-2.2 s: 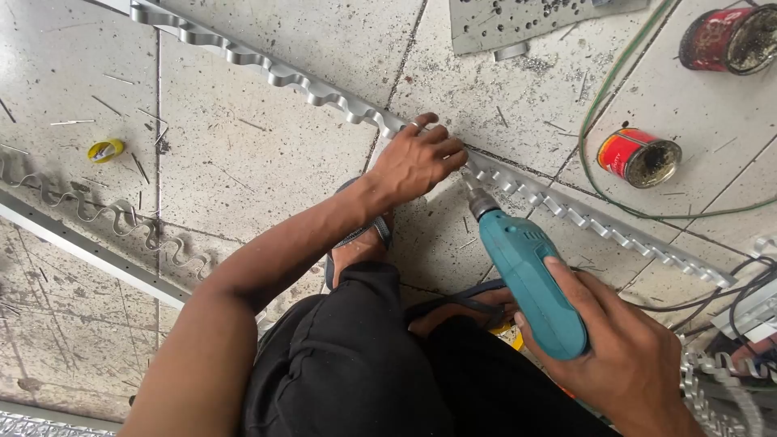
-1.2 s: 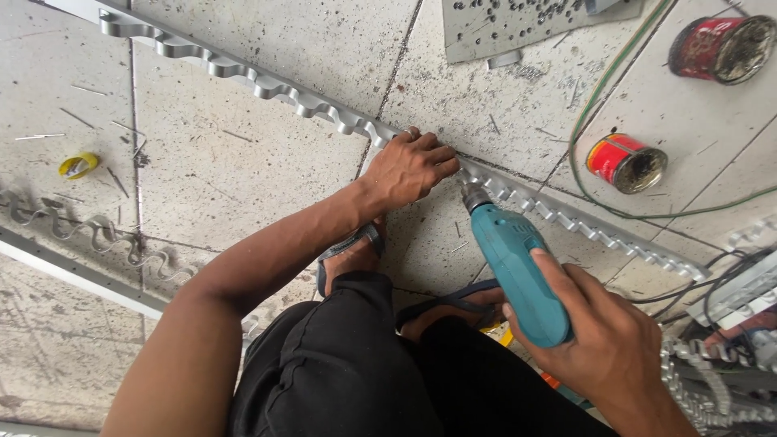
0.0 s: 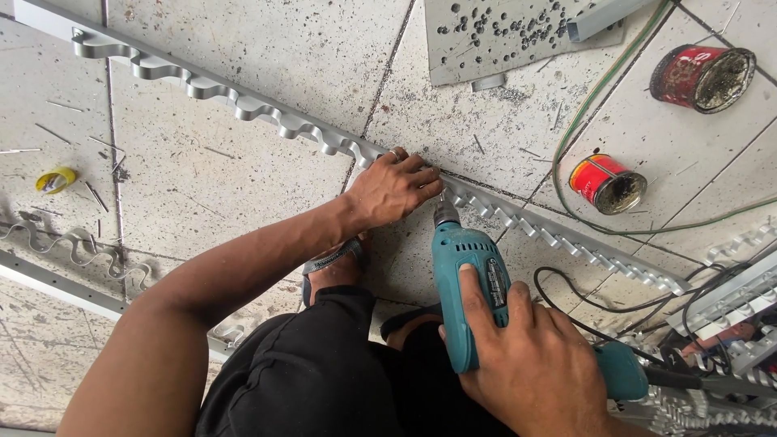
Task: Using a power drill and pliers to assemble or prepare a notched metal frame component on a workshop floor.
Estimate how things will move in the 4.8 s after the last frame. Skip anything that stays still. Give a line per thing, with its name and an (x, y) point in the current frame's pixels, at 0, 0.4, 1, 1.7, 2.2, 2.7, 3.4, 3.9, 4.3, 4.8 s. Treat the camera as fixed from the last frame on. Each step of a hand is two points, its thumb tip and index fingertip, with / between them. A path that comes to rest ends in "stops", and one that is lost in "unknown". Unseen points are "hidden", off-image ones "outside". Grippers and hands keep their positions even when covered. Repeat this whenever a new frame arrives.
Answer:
teal power drill: (471, 289) (469, 292) (479, 286) (484, 294) (528, 374) (529, 401) (545, 401) (492, 371) (469, 326) (458, 293)
aluminium bar with wavy notched strip: (398, 165) (399, 165) (398, 167) (397, 167) (417, 177) (355, 162) (510, 208) (449, 196) (451, 191) (441, 183)
left hand: (424, 192)/(432, 184) (426, 188)/(432, 185) (427, 186)/(433, 185) (425, 186)/(431, 187) (420, 190)/(438, 185) (321, 151)/(334, 144) (415, 186)/(424, 187) (392, 189)/(396, 153) (389, 184)/(406, 173) (384, 188)/(407, 174)
right hand: (453, 326)/(469, 266) (461, 339)/(464, 269) (463, 324)/(483, 260) (471, 328)/(500, 274) (513, 416)/(543, 345) outside/(528, 378) outside/(554, 381) (480, 417)/(513, 357) (456, 373)/(492, 310) (446, 341)/(477, 278)

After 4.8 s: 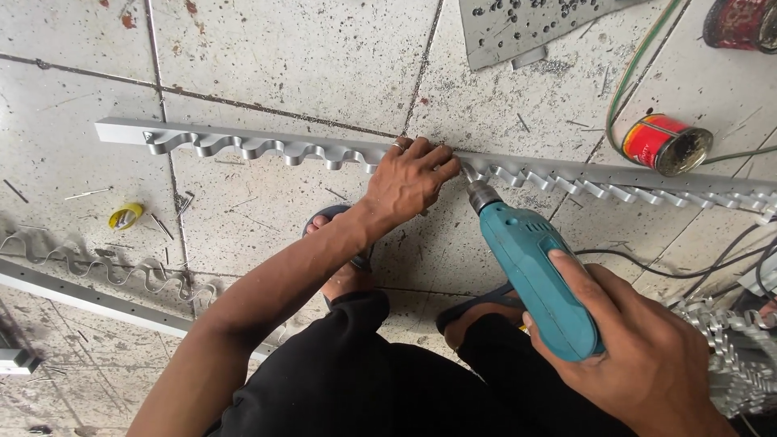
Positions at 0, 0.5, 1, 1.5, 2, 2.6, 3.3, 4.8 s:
teal power drill: (537, 274) (533, 266) (510, 274) (522, 256) (521, 260) (518, 254) (518, 253) (717, 300)
aluminium bar with wavy notched strip: (488, 168) (484, 167) (487, 167) (487, 166) (486, 166) (489, 167) (492, 167) (507, 180)
left hand: (430, 180)/(452, 163) (429, 183)/(454, 160) (437, 176)/(457, 160) (440, 172)/(451, 162) (438, 173)/(452, 161) (443, 172)/(453, 163) (444, 172)/(452, 165) (431, 188)/(439, 148)
right hand: (529, 324)/(557, 257) (526, 320)/(550, 247) (528, 359)/(510, 254) (520, 305)/(536, 217) (517, 306)/(530, 225) (510, 305)/(530, 212) (516, 299)/(532, 216) (683, 350)/outside

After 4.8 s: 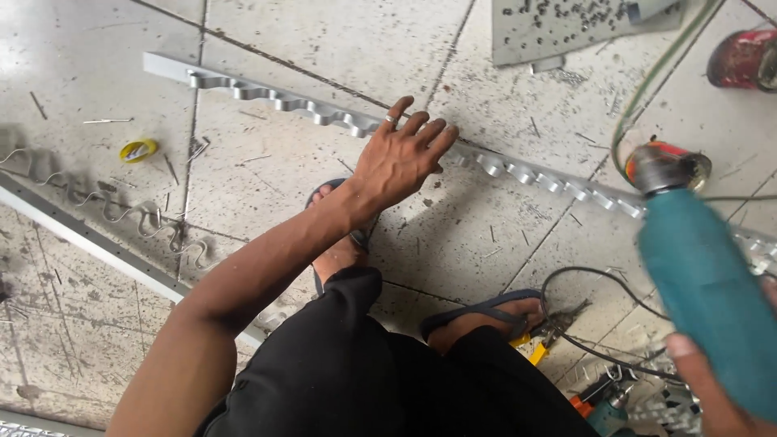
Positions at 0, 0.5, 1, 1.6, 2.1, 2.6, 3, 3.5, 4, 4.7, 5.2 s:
teal power drill: (710, 291) (510, 252) (496, 232) (494, 228) (469, 232) (467, 209) (495, 260) (511, 312) (457, 236) (446, 217) (423, 203)
aluminium bar with wavy notched strip: (515, 169) (499, 165) (496, 162) (496, 161) (491, 154) (495, 161) (496, 164) (497, 160) (489, 159) (483, 155) (477, 150)
left hand: (440, 171)/(454, 127) (425, 153)/(435, 144) (423, 152)/(436, 143) (431, 155)/(436, 145) (428, 151)/(436, 143) (426, 160)/(437, 148) (428, 163)/(438, 149) (399, 149)/(405, 120) (393, 149)/(407, 136) (394, 146)/(403, 136) (394, 144)/(399, 136)
right hand: (675, 340)/(773, 282) (503, 299)/(528, 225) (487, 284)/(511, 209) (486, 276)/(507, 203) (490, 316)/(458, 214) (448, 264)/(460, 188) (473, 320)/(501, 234) (497, 377)/(508, 290) (436, 294)/(461, 213) (430, 283)/(449, 191) (406, 258)/(413, 177)

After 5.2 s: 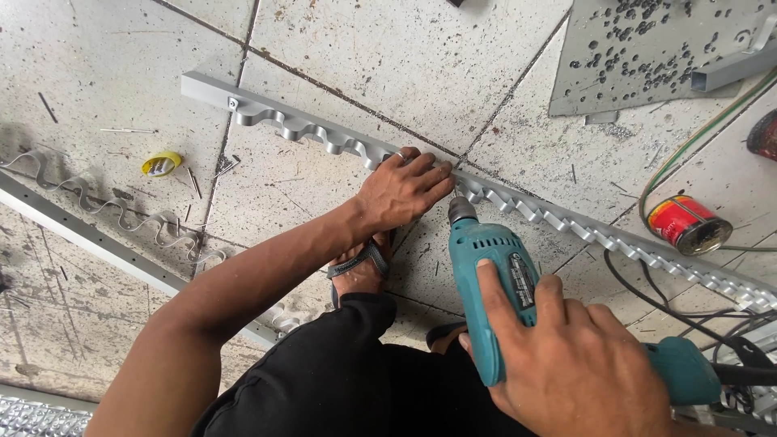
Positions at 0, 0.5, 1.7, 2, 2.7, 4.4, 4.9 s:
teal power drill: (493, 291) (496, 288) (529, 320) (566, 379) outside outside (776, 374)
aluminium bar with wavy notched strip: (527, 205) (527, 207) (533, 203) (526, 201) (522, 175) (608, 238) (608, 238)
small open red-orange tin can: (688, 225) (688, 225) (688, 225) (688, 225) (688, 225) (688, 225) (774, 168)
left hand: (440, 184)/(447, 178) (439, 184)/(445, 182) (442, 187)/(450, 177) (437, 187)/(449, 181) (428, 178)/(431, 180) (703, 202)/outside (737, 191)/outside
right hand: (470, 342)/(487, 266) (475, 323)/(502, 254) (513, 359)/(541, 297) (554, 422)/(579, 354) outside/(634, 420) outside unknown

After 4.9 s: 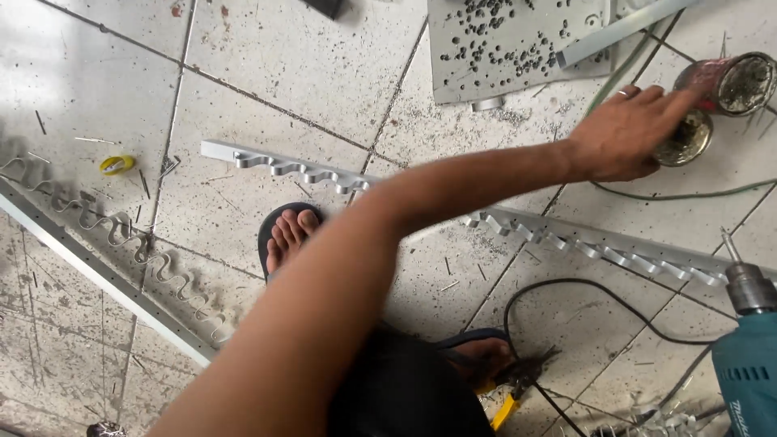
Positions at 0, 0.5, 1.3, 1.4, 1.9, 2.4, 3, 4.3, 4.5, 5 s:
teal power drill: (724, 345) (623, 324) (455, 216) (459, 221) (410, 323) (401, 283) (405, 268) (395, 257) (389, 256) (388, 250)
small open red-orange tin can: (675, 136) (403, 131) (410, 133) stops
left hand: (651, 165)/(699, 82) (389, 164)/(410, 72) (328, 197)/(326, 159) (329, 193)/(324, 158) (371, 196)/(382, 184) (378, 203)/(387, 183) (379, 212)/(389, 183) (374, 188)/(383, 184) stops

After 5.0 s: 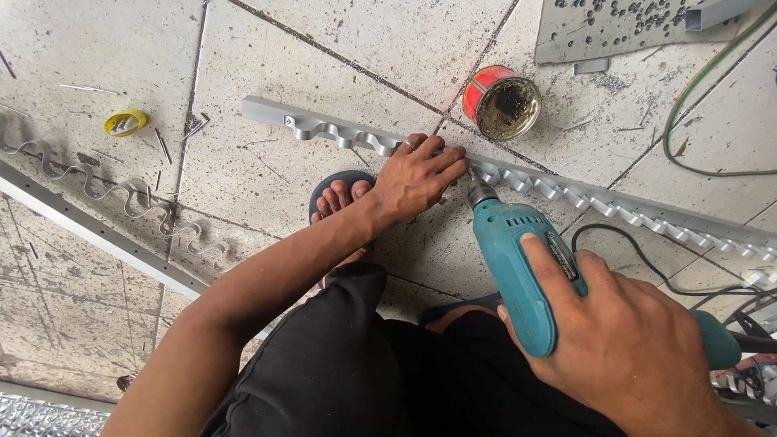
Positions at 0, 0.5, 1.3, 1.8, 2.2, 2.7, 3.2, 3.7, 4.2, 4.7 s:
teal power drill: (522, 269) (519, 268) (534, 278) (568, 343) (591, 266) (561, 325) (495, 282) (490, 268) (487, 267) (470, 266)
aluminium bar with wavy notched strip: (601, 200) (600, 199) (599, 212) (610, 237) (592, 236) (566, 210) (565, 202) (563, 194) (561, 192) (564, 180)
left hand: (450, 165)/(461, 161) (450, 166)/(463, 161) (446, 173)/(463, 164) (416, 169)/(442, 137) (389, 166)/(392, 133) (404, 163)/(415, 136) (417, 162)/(424, 154) (414, 165)/(427, 153) (416, 161)/(426, 153) (415, 158)/(424, 152)
right hand: (506, 309)/(533, 238) (501, 308)/(532, 233) (519, 327)/(555, 252) (556, 395)/(588, 317) (567, 301)/(624, 255) (540, 373)/(593, 293) (489, 319)/(515, 264) (486, 308)/(506, 247) (480, 308)/(501, 244) (493, 329)/(468, 243)

